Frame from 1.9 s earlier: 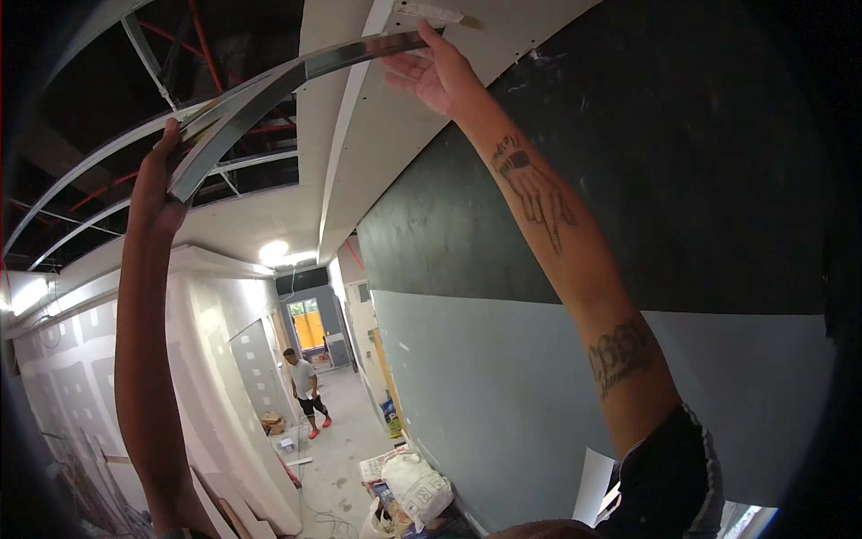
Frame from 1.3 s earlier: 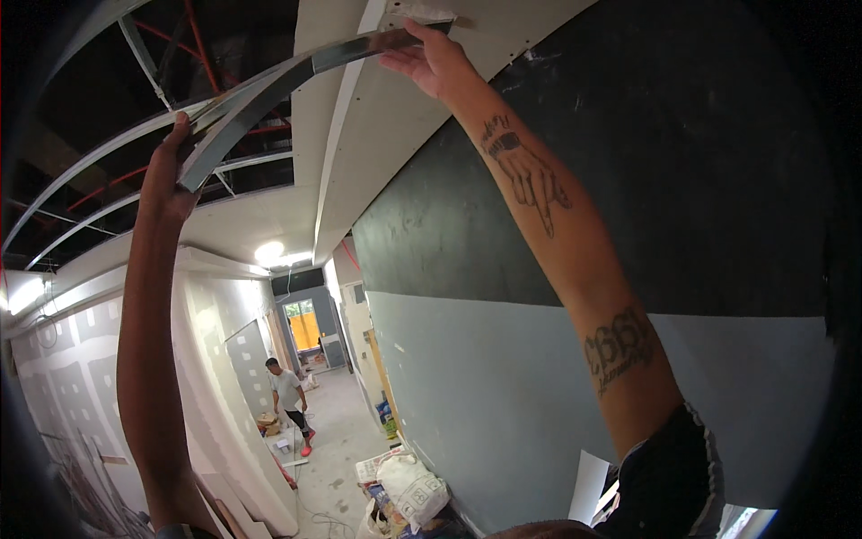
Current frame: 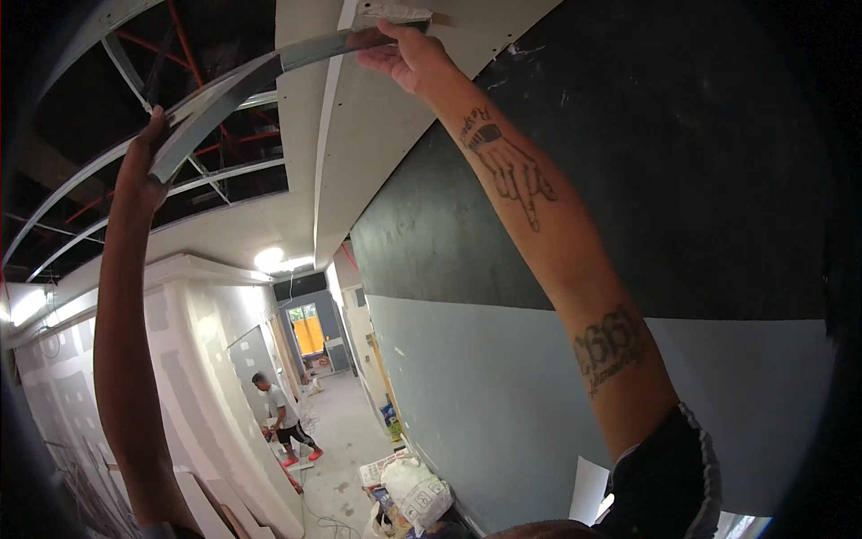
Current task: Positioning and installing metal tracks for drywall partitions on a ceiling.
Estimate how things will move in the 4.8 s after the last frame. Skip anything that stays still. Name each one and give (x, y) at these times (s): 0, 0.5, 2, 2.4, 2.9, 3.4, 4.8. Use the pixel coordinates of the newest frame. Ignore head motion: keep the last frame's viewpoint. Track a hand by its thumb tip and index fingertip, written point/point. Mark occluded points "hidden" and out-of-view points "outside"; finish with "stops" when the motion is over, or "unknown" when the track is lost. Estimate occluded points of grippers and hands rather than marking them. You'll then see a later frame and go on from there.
braced metal track bracket: (276, 62) (339, 65) (278, 64) (269, 60) (253, 42) (256, 173) outside
left hand: (155, 108)/(172, 110) (219, 77)/(237, 89) (154, 116)/(172, 123) (145, 111)/(163, 118) (139, 76)/(159, 75) (157, 194)/(150, 178) outside
right hand: (379, 19)/(370, 25) (455, 39)/(442, 43) (379, 15)/(375, 23) (377, 13)/(367, 22) (378, 7)/(369, 11) (460, 37)/(482, 41) outside

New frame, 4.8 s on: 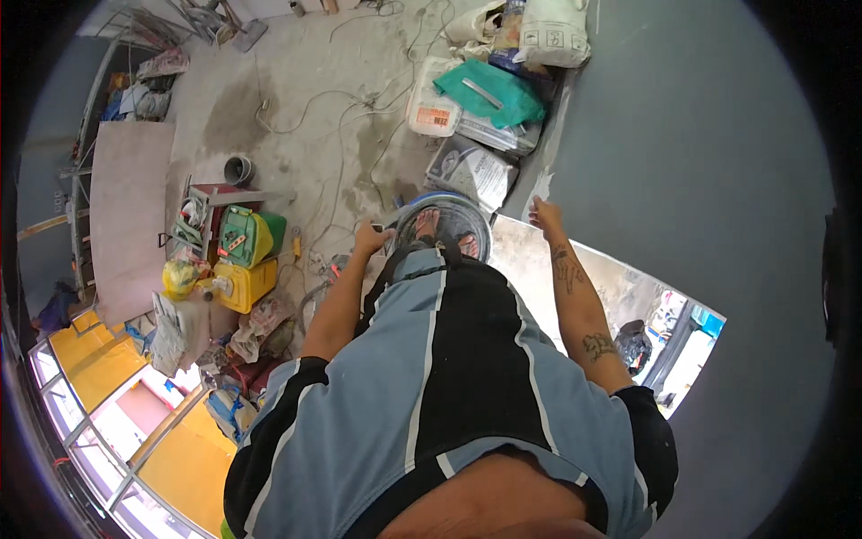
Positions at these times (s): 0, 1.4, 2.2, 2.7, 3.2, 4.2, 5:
left hand: (397, 229)/(375, 215) (388, 233)/(373, 223) (551, 194)/(550, 166) (593, 352)/(598, 334) (552, 323)/(577, 315) unknown
right hand: (532, 198)/(540, 199) (501, 258)/(504, 260) (505, 167)/(507, 156) (502, 194)/(503, 189) (533, 215)/(542, 200) (779, 123)/(766, 86) unknown

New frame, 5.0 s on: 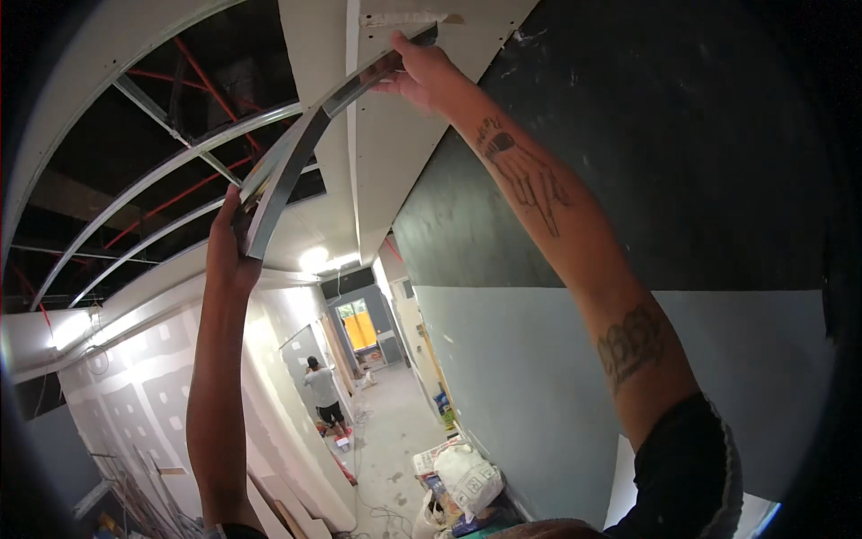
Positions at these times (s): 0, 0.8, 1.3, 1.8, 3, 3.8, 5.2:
braced metal track bracket: (319, 113) (312, 104) (341, 83) (312, 98) (304, 90) (300, 76) (311, 91)
left hand: (231, 187)/(253, 188) (228, 161)/(246, 166) (244, 131)/(264, 134) (222, 157)/(239, 157) (207, 153)/(228, 155) (199, 128)/(213, 130) (220, 148)/(236, 151)
right hand: (392, 34)/(379, 49) (391, 26)/(379, 37) (444, 24)/(432, 38) (416, 24)/(406, 33) (411, 20)/(409, 31) (413, 18)/(408, 27) (418, 24)/(419, 31)

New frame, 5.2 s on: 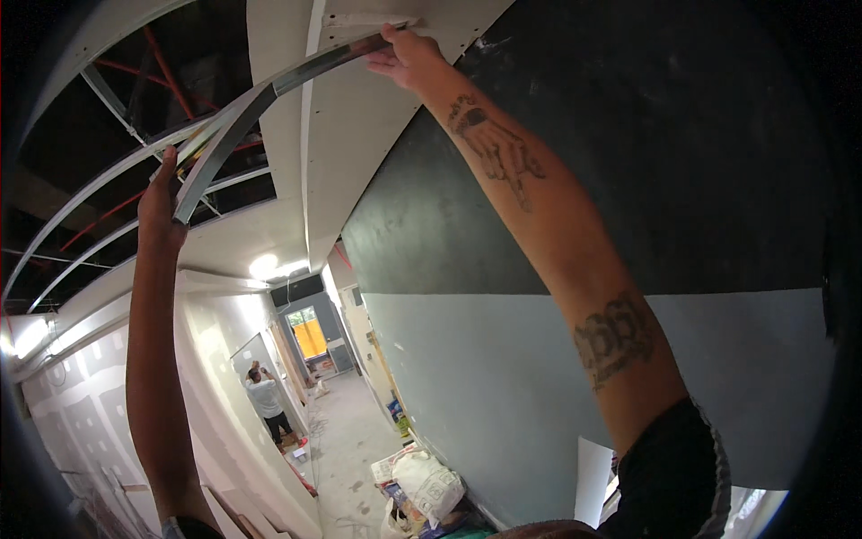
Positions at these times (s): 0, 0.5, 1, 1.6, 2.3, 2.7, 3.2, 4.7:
braced metal track bracket: (271, 89) (289, 69) (278, 78) (267, 84) (273, 65) (266, 62) (268, 65) hidden
left hand: (175, 145)/(191, 150) (177, 120)/(187, 128) (172, 126)/(186, 129) (167, 136)/(184, 141) (166, 105)/(182, 106) (153, 102)/(171, 104) (165, 94)/(185, 102) outside
right hand: (385, 25)/(386, 33) (403, 24)/(397, 30) (397, 23)/(393, 30) (388, 21)/(386, 28) (397, 18)/(395, 22) (393, 17)/(390, 22) (403, 24)/(401, 25) (562, 523)/(567, 527)

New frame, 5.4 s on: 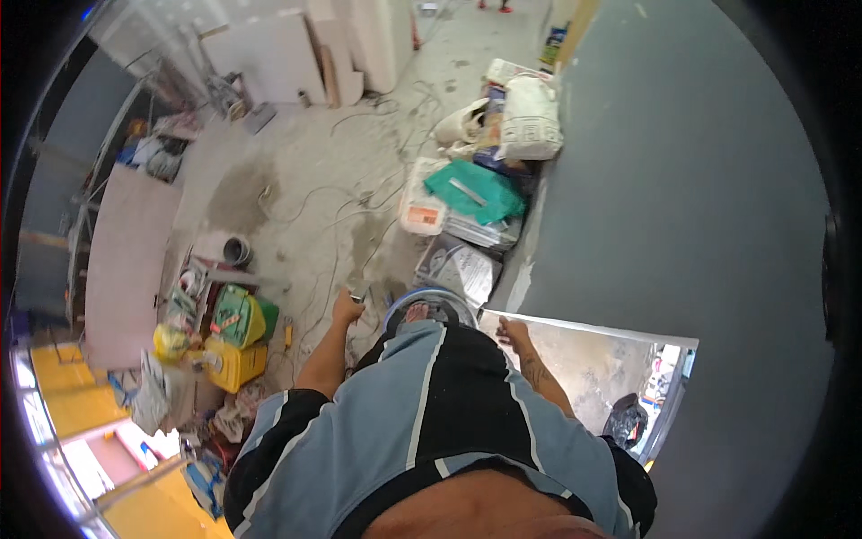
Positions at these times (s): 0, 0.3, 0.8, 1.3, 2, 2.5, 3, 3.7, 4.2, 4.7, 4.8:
braced metal track bracket: (360, 295) (349, 352) hidden hidden hidden hidden hidden hidden hidden outside hidden
left hand: (365, 302)/(352, 291) (351, 353)/(338, 350) (381, 346)/(371, 350) (363, 326)/(352, 321) (374, 327)/(365, 324) (379, 344)/(368, 343) (373, 325)/(358, 315) (408, 292)/(402, 280) (388, 273)/(377, 263) outside unknown
right hand: (501, 317)/(499, 324) (480, 291)/(487, 289) (494, 306)/(493, 305) (486, 312)/(487, 310) (487, 308)/(488, 307) (487, 303)/(484, 307) (496, 337)/(494, 339) (488, 364)/(487, 371) (498, 355)/(498, 343) (780, 109)/(758, 93) unknown

